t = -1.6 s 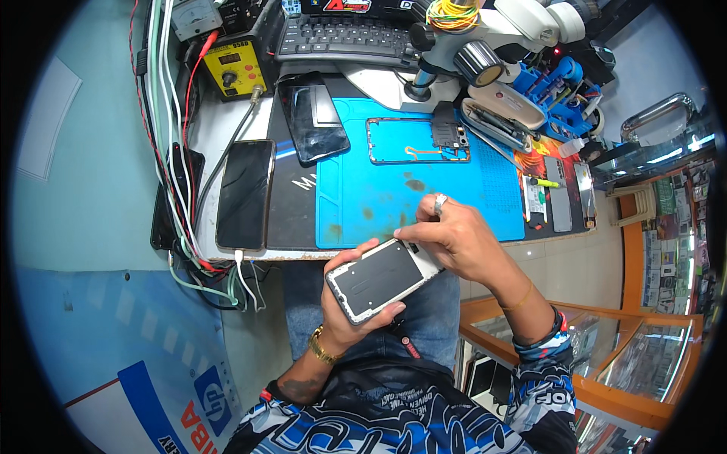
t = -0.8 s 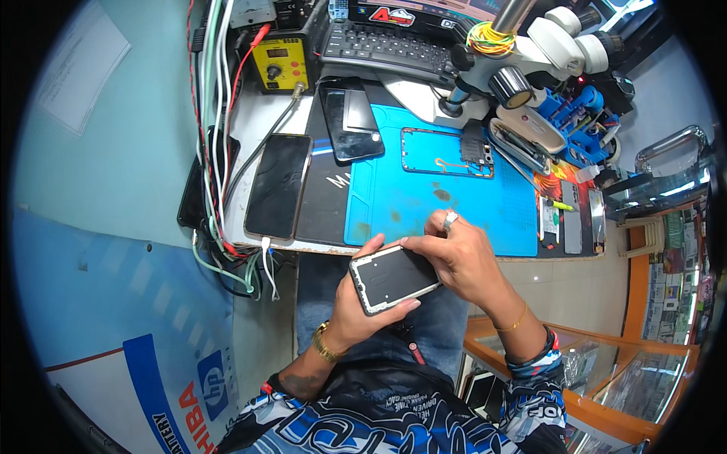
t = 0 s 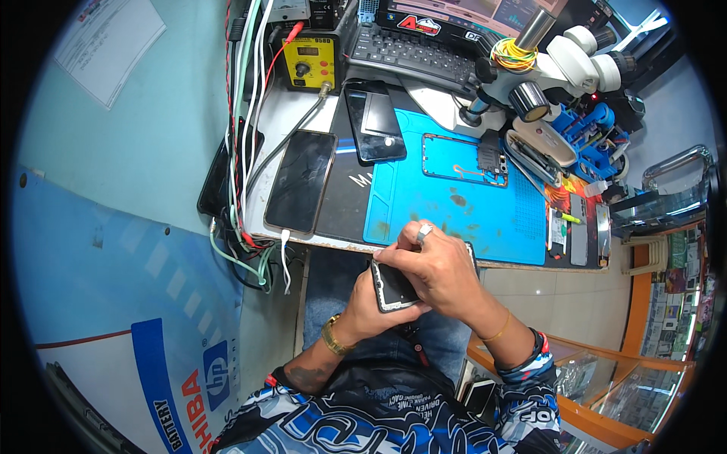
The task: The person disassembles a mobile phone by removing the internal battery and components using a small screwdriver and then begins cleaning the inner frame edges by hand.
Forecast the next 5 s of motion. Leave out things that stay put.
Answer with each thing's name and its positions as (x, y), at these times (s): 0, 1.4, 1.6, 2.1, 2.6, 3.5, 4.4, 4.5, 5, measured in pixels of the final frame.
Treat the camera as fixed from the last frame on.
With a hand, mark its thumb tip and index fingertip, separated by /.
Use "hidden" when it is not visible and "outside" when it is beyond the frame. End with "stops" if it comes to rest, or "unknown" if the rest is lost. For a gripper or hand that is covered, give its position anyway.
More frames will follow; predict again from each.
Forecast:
white phone chassis with black panel: (411, 280) (427, 310) (428, 291) (410, 276) (418, 269) (420, 272) (419, 272) (416, 271) (410, 268)
small yellow-handled screwdriver: hidden (531, 311) (535, 290) (536, 297) hidden hidden hidden hidden hidden
left hand: (423, 310)/(409, 256) (408, 341)/(422, 272) (418, 327)/(415, 257) (408, 308)/(385, 242) (434, 296)/(391, 260) (438, 299)/(395, 266) (440, 297)/(396, 266) (434, 296)/(394, 262) (429, 298)/(387, 256)
right hand: (400, 269)/(385, 256) (545, 300)/(546, 293) (547, 283)/(549, 277) (542, 283)/(543, 273) (474, 251)/(473, 243) (472, 246)/(470, 241) (451, 231)/(450, 226) (448, 227)/(445, 222) (449, 221)/(446, 215)

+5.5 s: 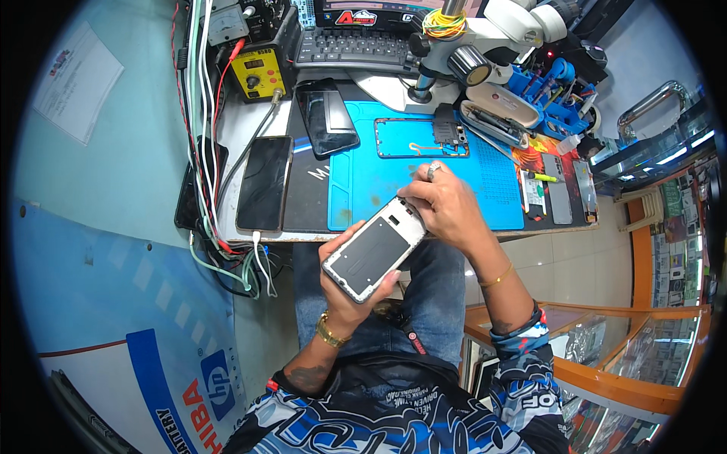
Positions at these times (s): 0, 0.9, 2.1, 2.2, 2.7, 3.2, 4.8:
white phone chassis with black panel: (376, 250) (396, 247) (381, 257) (379, 258) (377, 256) (376, 260) (398, 317)
left hand: (397, 275)/(350, 233) (405, 279)/(374, 223) (402, 284)/(384, 239) (401, 285)/(384, 238) (401, 283)/(385, 238) (403, 282)/(385, 234) (352, 300)/(413, 267)
right hand: (414, 199)/(408, 195) (437, 215)/(427, 208) (366, 239)/(354, 232) (367, 239)/(352, 232) (366, 241)/(353, 232) (367, 246)/(354, 237) (407, 284)/(401, 275)

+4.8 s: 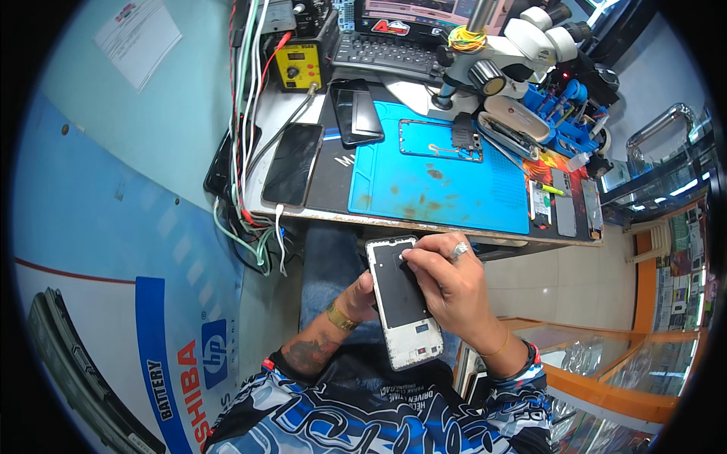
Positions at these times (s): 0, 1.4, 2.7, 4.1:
white phone chassis with black panel: (403, 301) (419, 268) (398, 267) (395, 258)
left hand: (363, 275)/(421, 258) (391, 229)/(440, 233) (384, 220)/(428, 243) (387, 212)/(424, 236)
right hand: (415, 267)/(411, 254) (426, 225)/(424, 217) (417, 232)/(409, 225) (410, 225)/(402, 219)

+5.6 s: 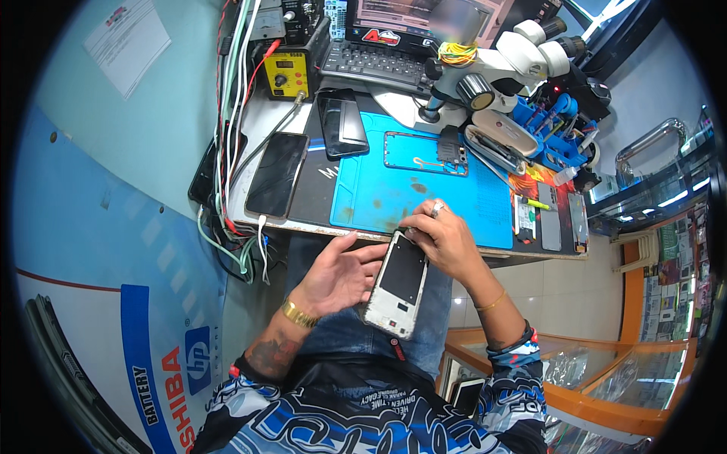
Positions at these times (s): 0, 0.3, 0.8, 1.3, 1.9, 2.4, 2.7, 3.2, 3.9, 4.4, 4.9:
white phone chassis with black panel: (400, 283) (389, 284) (387, 276) (399, 259) (395, 255) (392, 257) (394, 255) (396, 255) (394, 257) (396, 255) (386, 261)
left hand: (351, 233)/(395, 248) (353, 297)/(360, 254) (367, 284)/(381, 272) (380, 258)/(385, 236) (374, 249)/(384, 247) (374, 248)/(384, 244) (376, 249)/(386, 246) stops
right hand: (410, 235)/(406, 224) (407, 237)/(402, 225) (428, 237)/(420, 214) (442, 226)/(441, 221) (439, 227)/(435, 222) (399, 238)/(393, 231) (422, 230)/(418, 225) (435, 229)/(430, 223) (413, 235)/(409, 230) (417, 233)/(415, 228) (380, 245)/(375, 240)

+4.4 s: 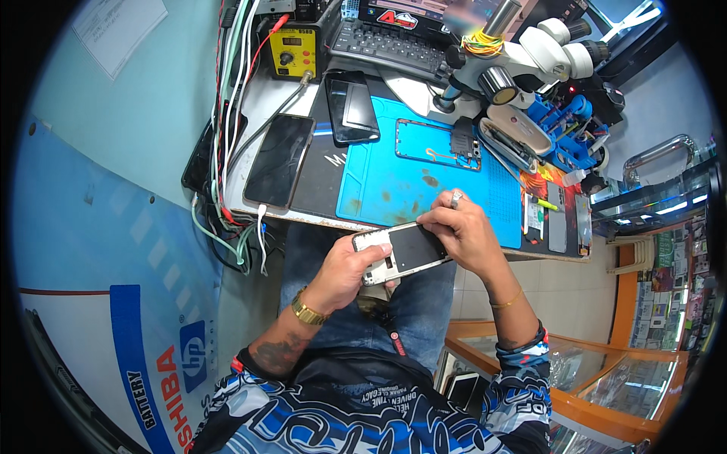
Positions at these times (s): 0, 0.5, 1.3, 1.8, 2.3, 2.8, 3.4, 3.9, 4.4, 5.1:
white phone chassis with black panel: (404, 250) (393, 256) (395, 255) (402, 251) (410, 254) (425, 258) (390, 247) (369, 260) (383, 271) (379, 266)
small yellow-handled screwdriver: hidden hidden hidden hidden (532, 292) (508, 262) (445, 192) hidden hidden hidden
left hand: (386, 245)/(395, 242) (385, 246)/(393, 245) (388, 249)/(399, 246) (388, 241)/(397, 234) (366, 230)/(393, 237) (361, 222)/(413, 236) (392, 300)/(401, 215) (407, 262)/(352, 239) (416, 263)/(366, 262) (412, 267)/(360, 252)
right hand: (427, 228)/(425, 223) (388, 239)/(384, 234) (389, 241)/(381, 234) (369, 240)/(360, 236) (552, 270)/(550, 264) (481, 257)/(477, 249) (425, 179)/(415, 157) (425, 228)/(423, 221) (420, 232)/(419, 228) (413, 223)/(412, 221)

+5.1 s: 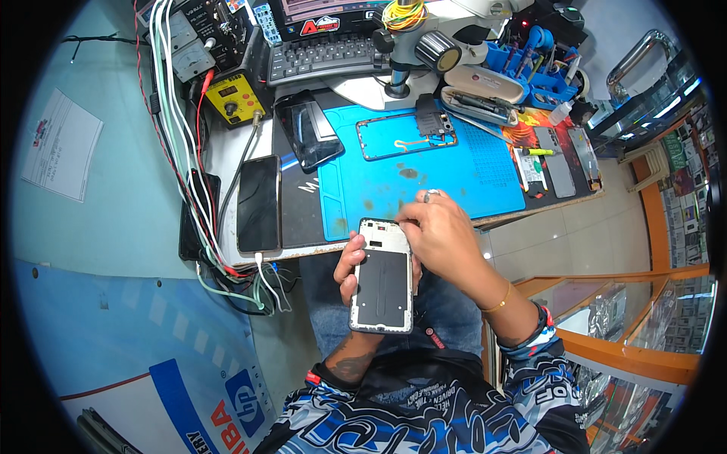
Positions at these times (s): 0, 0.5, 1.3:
white phone chassis with black panel: (383, 276) (381, 274) (437, 134)
left hand: (419, 265)/(357, 271) (417, 261)/(351, 267) (410, 150)/(340, 107)
right hand: (406, 221)/(405, 219) (373, 221)/(371, 217) (471, 172)/(475, 166)

